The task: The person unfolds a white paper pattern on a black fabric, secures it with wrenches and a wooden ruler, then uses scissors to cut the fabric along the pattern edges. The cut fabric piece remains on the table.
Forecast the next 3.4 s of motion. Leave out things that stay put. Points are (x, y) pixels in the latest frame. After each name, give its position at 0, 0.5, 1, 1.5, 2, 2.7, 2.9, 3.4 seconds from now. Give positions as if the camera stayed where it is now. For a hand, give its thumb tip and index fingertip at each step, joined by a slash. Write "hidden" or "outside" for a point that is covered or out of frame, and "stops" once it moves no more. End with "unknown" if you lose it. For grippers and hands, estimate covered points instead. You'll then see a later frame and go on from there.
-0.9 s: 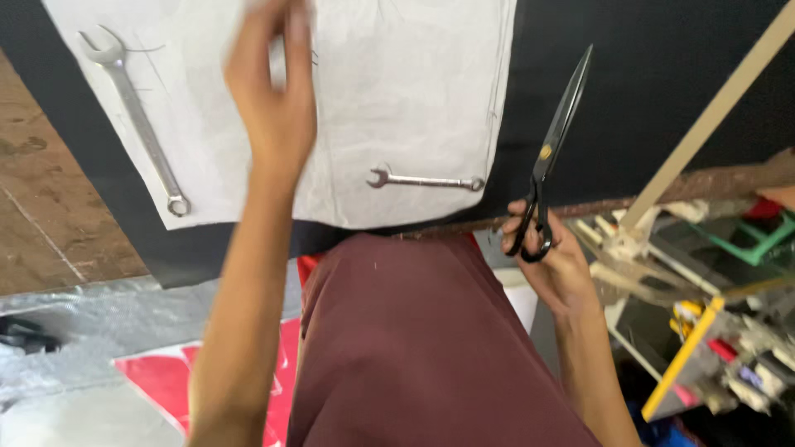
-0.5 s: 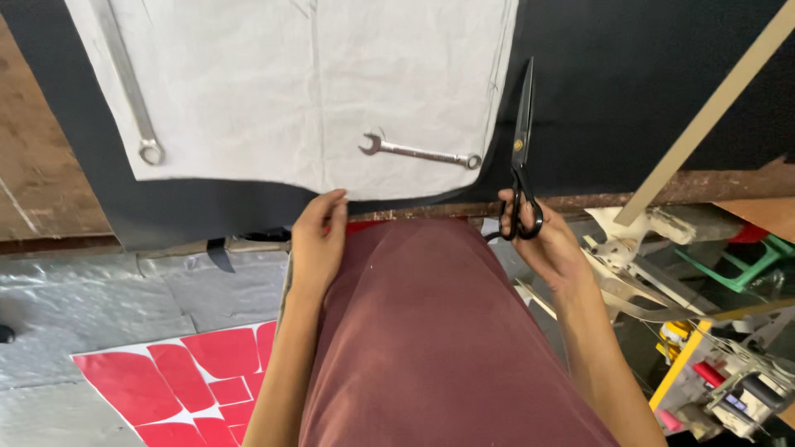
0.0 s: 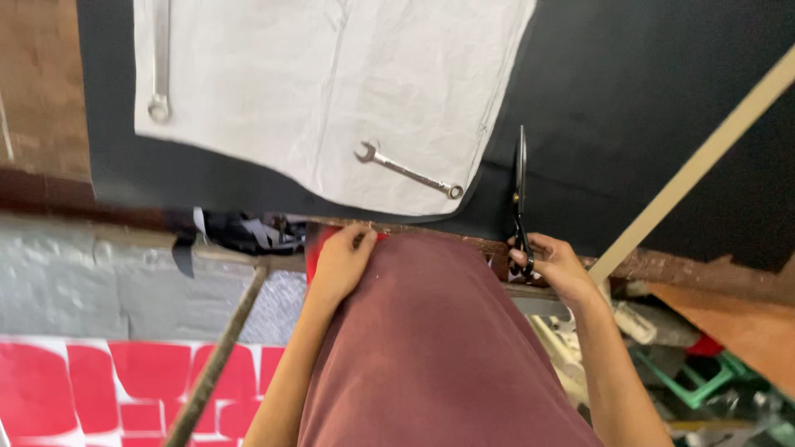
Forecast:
black tailor's scissors: (518, 205) (525, 233) (483, 220) (477, 219) (468, 222) (447, 229) (440, 230) (429, 235)
left hand: (372, 235)/(370, 233) (375, 242)/(367, 229) (383, 225)/(378, 218) (385, 221)/(387, 218) (386, 223)/(387, 220) (379, 227)/(383, 225) stops
right hand: (511, 253)/(510, 242) (572, 252)/(555, 254) (532, 232)/(513, 233) (527, 231)/(510, 230) (514, 236)/(498, 232) (491, 243)/(476, 241) (484, 247)/(469, 243) (465, 254)/(450, 249)

